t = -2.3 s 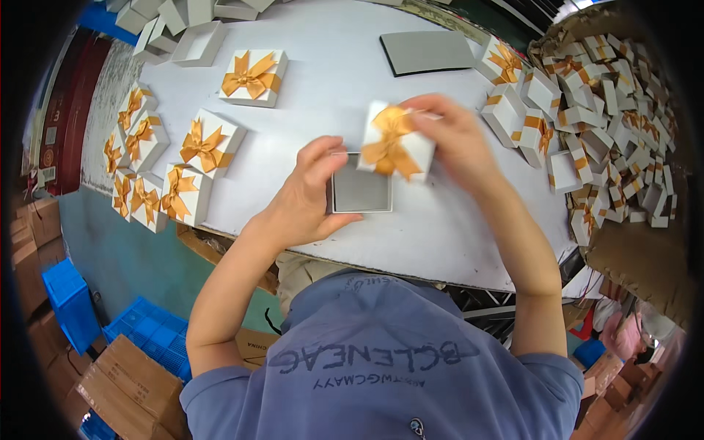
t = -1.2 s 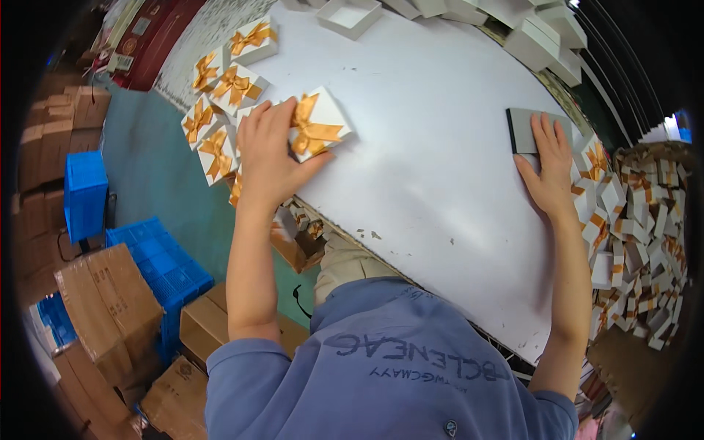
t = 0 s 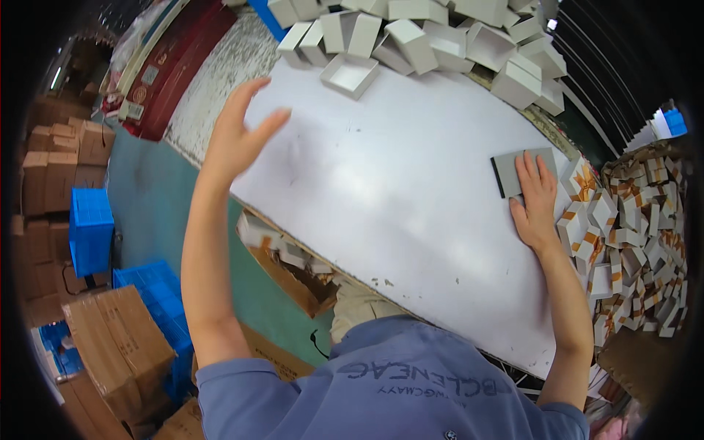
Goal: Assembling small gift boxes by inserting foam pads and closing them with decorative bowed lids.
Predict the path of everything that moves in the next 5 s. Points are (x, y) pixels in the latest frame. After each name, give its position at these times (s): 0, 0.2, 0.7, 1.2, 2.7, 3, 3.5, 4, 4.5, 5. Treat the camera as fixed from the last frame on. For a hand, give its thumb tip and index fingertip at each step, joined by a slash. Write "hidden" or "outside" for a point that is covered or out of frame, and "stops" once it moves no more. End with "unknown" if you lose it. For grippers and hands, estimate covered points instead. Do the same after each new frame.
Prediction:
white box base: (350, 75) (350, 75) (506, 199) (427, 241) hidden hidden hidden hidden hidden hidden
grey foam pad: (519, 173) (519, 173) (519, 173) (482, 247) hidden hidden hidden hidden hidden hidden
white box base: hidden hidden hidden hidden (475, 154) (487, 250) (474, 246) hidden hidden hidden
grey foam pad: hidden hidden hidden (536, 189) (541, 196) (505, 248) (481, 255) hidden hidden hidden
white lid with gold bow: (580, 179) (580, 179) (580, 179) (580, 179) (580, 179) (580, 179) (515, 219) (473, 256) hidden hidden
white box base: hidden hidden hidden hidden hidden (510, 154) (510, 154) (510, 154) (510, 154) (498, 175)
left hand: (285, 119)/(267, 79) (326, 56)/(309, 28) (420, 177)/(418, 125) (438, 277)/(444, 249) (453, 193)/(467, 164) (478, 271)/(497, 218) (455, 269)/(486, 225) (446, 272)/(480, 227) (453, 235)/(465, 175) (468, 206)/(471, 197)
right hand: (515, 201)/(520, 159) (512, 204)/(516, 161) (511, 222)/(500, 208) (480, 272)/(480, 261) (540, 207)/(543, 192) (490, 270)/(482, 256) (508, 245)/(527, 195) (497, 259)/(504, 218) unknown

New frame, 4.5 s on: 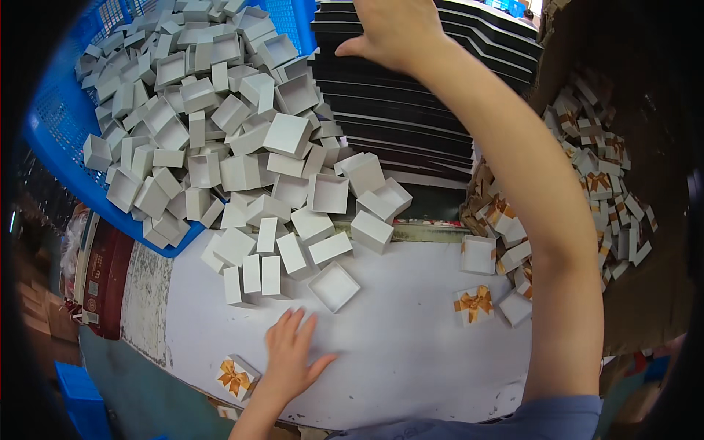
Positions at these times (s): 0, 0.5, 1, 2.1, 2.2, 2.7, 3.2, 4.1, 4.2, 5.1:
white box base: (334, 287) (344, 301) (345, 312) (335, 327) (338, 330) (371, 357) (378, 379) hidden hidden hidden
white lid with gold bow: (474, 306) (474, 306) (474, 306) (474, 306) (474, 305) (475, 303) (476, 301) (387, 377) (389, 377) (279, 365)
stack of grey foam pads: hidden hidden hidden (397, 204) (428, 253) (419, 282) stops
grey foam pad: hidden hidden hidden hidden hidden (412, 279) (380, 372) hidden hidden hidden
left hand: (334, 361)/(314, 318) (345, 329)/(345, 322) (346, 338)/(347, 331) (338, 350)/(337, 344) (340, 350)/(337, 344) (374, 372)/(359, 335) (367, 390)/(384, 375) (378, 390)/(384, 357) (379, 391)/(392, 358) (350, 365)/(347, 355)
right hand: (335, 43)/outside (375, 32)/(380, 10) (344, 61)/(359, 4) (419, 220)/(409, 177) (441, 268)/(438, 232) (433, 297)/(427, 289) (487, 309)/(485, 280) (399, 399)/(383, 377) (400, 396)/(383, 378) (439, 270)/(435, 264)

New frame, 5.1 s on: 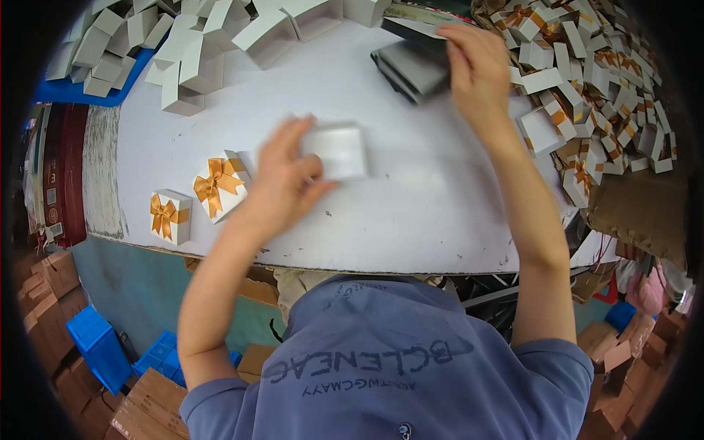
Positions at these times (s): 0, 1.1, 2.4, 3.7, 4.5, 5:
white box base: (333, 152) (379, 191) hidden hidden hidden hidden
grey foam pad: (416, 33) (379, 192) hidden hidden hidden hidden
white lid with gold bow: hidden (432, 167) (210, 189) stops
white lid with gold bow: hidden (554, 132) (554, 132) (425, 208) hidden hidden
white box base: hidden hidden hidden (201, 68) (192, 73) (338, 186)
grey foam pad: hidden hidden hidden hidden (375, 66) (359, 144)
left hand: (320, 179)/(314, 164) (373, 224)/(361, 159) (346, 205)/(340, 197) (395, 227)/(418, 165) (199, 103)/(200, 63) (350, 209)/(324, 163)
right hand: (443, 45)/(438, 34) (426, 205)/(439, 152) (441, 78)/(415, 61) (416, 185)/(413, 166) (406, 72)/(378, 56) (393, 159)/(385, 152)

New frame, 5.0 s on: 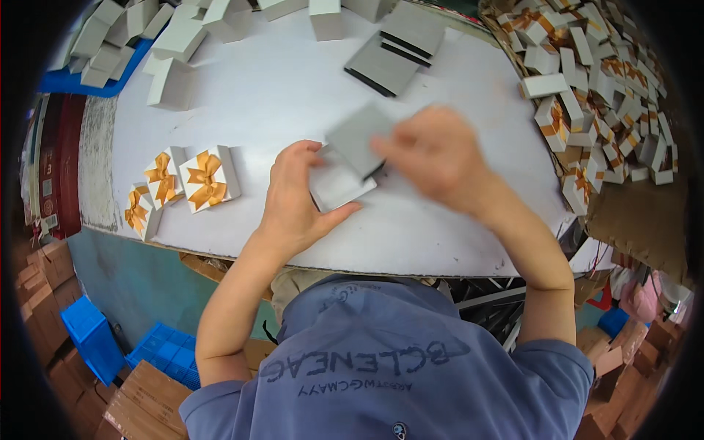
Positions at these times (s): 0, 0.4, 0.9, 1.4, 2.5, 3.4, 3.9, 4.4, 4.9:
white box base: (339, 181) (346, 188) (388, 204) hidden hidden hidden hidden hidden hidden
grey foam pad: (363, 140) (341, 187) (379, 207) hidden hidden hidden hidden hidden hidden
white lid with gold bow: (544, 86) (539, 86) (396, 164) (386, 190) (233, 158) stops
white lid with gold bow: hidden hidden hidden hidden hidden (360, 186) (188, 171) stops
white box base: hidden hidden hidden hidden hidden hidden (305, 27) (412, 192) hidden
grey foam pad: hidden hidden hidden hidden hidden hidden (455, 14) (412, 190) hidden
white lid with gold bow: hidden hidden hidden hidden hidden (525, 140) (525, 140) (525, 140) (424, 190)
left hand: (350, 205)/(326, 157) (339, 227)/(360, 198) (372, 224)/(353, 150) (354, 210)/(383, 152) (342, 209)/(372, 179) (339, 218)/(352, 153) (283, 60)/(283, 46) (410, 238)/(432, 209) (409, 218)/(414, 157)
right hand: (396, 157)/(388, 149) (527, 92)/(529, 59) (403, 186)/(387, 152) (410, 215)/(382, 193) (527, 110)/(529, 94) (416, 170)/(406, 131) (470, 42)/(468, 26) (433, 228)/(424, 205) (411, 232)/(413, 172)

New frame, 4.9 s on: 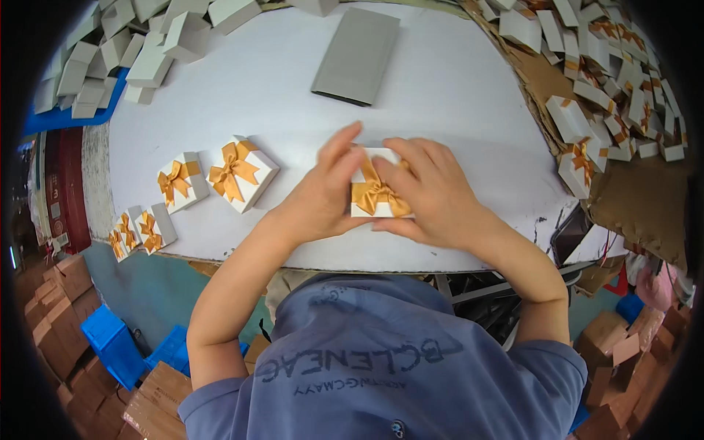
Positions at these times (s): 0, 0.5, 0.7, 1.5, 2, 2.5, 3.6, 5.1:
stack of grey foam pads: (355, 57) (351, 51) (360, 34) outside outside outside outside (383, 10)
white lid with gold bow: (381, 184) (274, 154) (219, 155) (171, 120) stops
white box base: hidden hidden hidden (338, 126) (327, 146) hidden hidden hidden
grey foam pad: hidden hidden hidden (347, 121) (327, 145) hidden hidden hidden
white lid with gold bow: hidden hidden hidden hidden (503, 28) (372, 157) (192, 180) (192, 180)
white box base: hidden hidden hidden outside outside outside (364, 113) hidden
grey foam pad: hidden hidden hidden (344, 55) (344, 55) (344, 55) (385, 118) hidden
left hand: (380, 213)/(367, 150) (275, 190)/(250, 134) (237, 180)/(198, 133) (364, 160)/(325, 78) (318, 186)/(333, 155) (358, 174)/(381, 112) (369, 156)/(350, 88) (363, 14)/outside
right hand: (385, 227)/(377, 164) (378, 103)/(352, 58) (381, 58)/(351, 35) (374, 157)/(357, 145) (485, 49)/(493, 40) (380, 141)/(376, 108) (399, 154)/(386, 145) (387, 35)/(398, 17)

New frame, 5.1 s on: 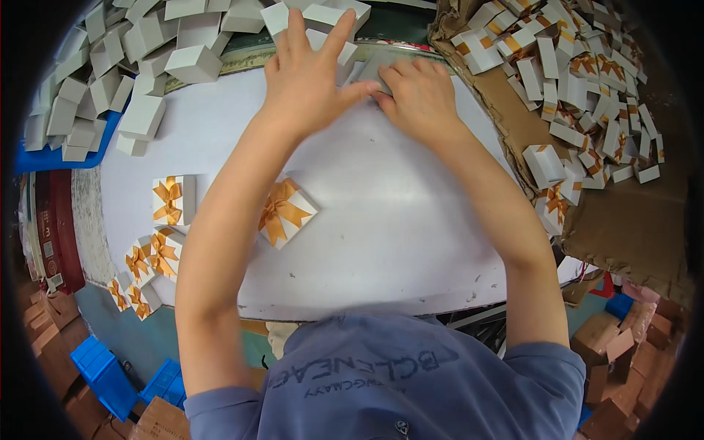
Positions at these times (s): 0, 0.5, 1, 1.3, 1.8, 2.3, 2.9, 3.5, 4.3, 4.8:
white lid with gold bow: (173, 200) (173, 200) (173, 200) (173, 200) (173, 200) (173, 200) (173, 200) (173, 200) (173, 200) (136, 238)
white box base: (319, 38) (369, 186) (337, 198) (373, 205) hidden hidden hidden hidden hidden hidden
grey foam pad: hidden (381, 173) (336, 197) (373, 205) hidden hidden hidden hidden hidden hidden
white lid with gold bow: hidden hidden (467, 86) (424, 155) (380, 214) (271, 210) (271, 210) (271, 210) (258, 210) hidden
white box base: hidden (309, 68) (309, 68) (309, 68) (309, 68) (311, 50) (385, 206) hidden hidden hidden
grey foam pad: hidden (407, 127) (407, 127) (407, 127) (407, 127) (397, 166) (385, 204) hidden hidden hidden
white lid with gold bow: hidden hidden hidden hidden hidden hidden hidden (385, 221) (300, 173) (194, 286)
left hand: (354, 79)/(348, 19) (364, 200)/(357, 121) (331, 235)/(358, 195) (360, 235)/(364, 160) (364, 239)/(385, 177) (299, 86)/(351, 47) (377, 245)/(398, 201) (381, 241)/(391, 179) (137, 278)/(133, 274) (183, 203)/(158, 171)
right hand: (376, 95)/(386, 76) (392, 202)/(387, 199) (457, 92)/(465, 74) (424, 131)/(414, 122) (383, 203)/(381, 175) (410, 192)/(398, 164) (469, 199)/(468, 183) (389, 206)/(382, 181) (304, 213)/(300, 139) (225, 310)/(190, 268)

